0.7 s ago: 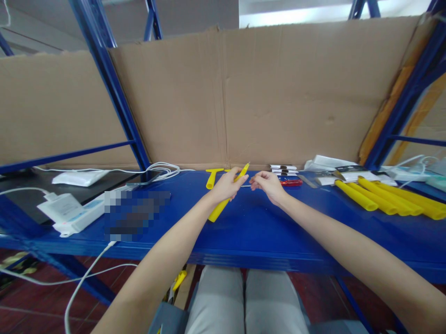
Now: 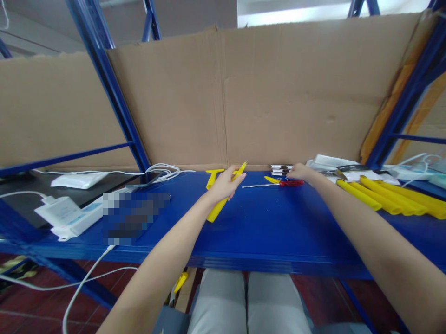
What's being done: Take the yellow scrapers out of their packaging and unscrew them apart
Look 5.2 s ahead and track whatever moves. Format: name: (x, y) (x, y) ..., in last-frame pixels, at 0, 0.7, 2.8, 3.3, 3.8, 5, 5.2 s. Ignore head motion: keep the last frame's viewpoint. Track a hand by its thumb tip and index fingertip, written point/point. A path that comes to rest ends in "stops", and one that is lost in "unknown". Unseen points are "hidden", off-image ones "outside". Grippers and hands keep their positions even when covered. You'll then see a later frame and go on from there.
left hand: (245, 174)/(243, 172) (245, 175)/(243, 172) (235, 169)/(243, 173) stops
right hand: (288, 176)/(289, 179) (291, 177)/(289, 178) (276, 168)/(272, 165) (275, 169)/(276, 170) (288, 193)/(288, 192) (274, 185)/(268, 186) unknown

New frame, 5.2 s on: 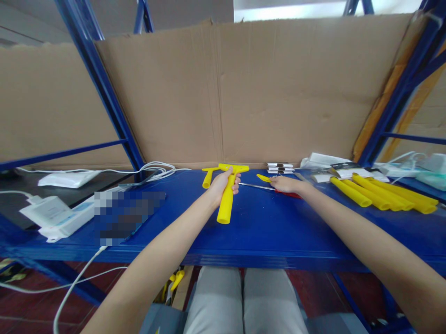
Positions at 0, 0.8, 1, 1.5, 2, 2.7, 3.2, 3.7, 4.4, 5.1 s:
yellow long-handled scraper: (227, 192) (226, 193) (226, 193) (226, 193) (226, 194) (225, 194) (221, 193) (220, 191) (218, 185) (219, 182)
red-handled screwdriver: (273, 188) (279, 181) (280, 173) (277, 178) (277, 179) (277, 179) (274, 175) (272, 177) (273, 180) (271, 174)
left hand: (232, 168)/(239, 173) (236, 173)/(235, 172) (237, 175)/(232, 170) (237, 179)/(232, 171) (238, 180)/(234, 172) (237, 180)/(233, 173) (232, 179)/(231, 173) (232, 176)/(230, 170) (231, 173)/(229, 167) (229, 167)/(228, 160)

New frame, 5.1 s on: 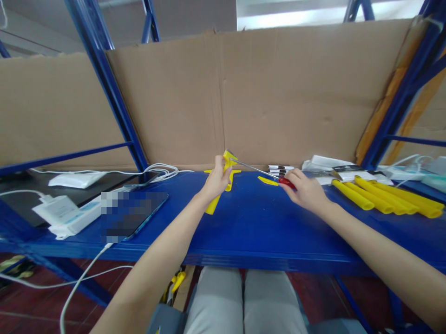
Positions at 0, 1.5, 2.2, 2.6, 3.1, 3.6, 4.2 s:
red-handled screwdriver: (272, 176) (272, 179) (270, 185) (270, 182) (271, 183) stops
right hand: (280, 183)/(282, 183) (280, 185)/(283, 183) (275, 191)/(278, 198) (278, 188)/(278, 187) (277, 190)/(278, 190) (275, 192)/(280, 189) (276, 192)/(278, 195)

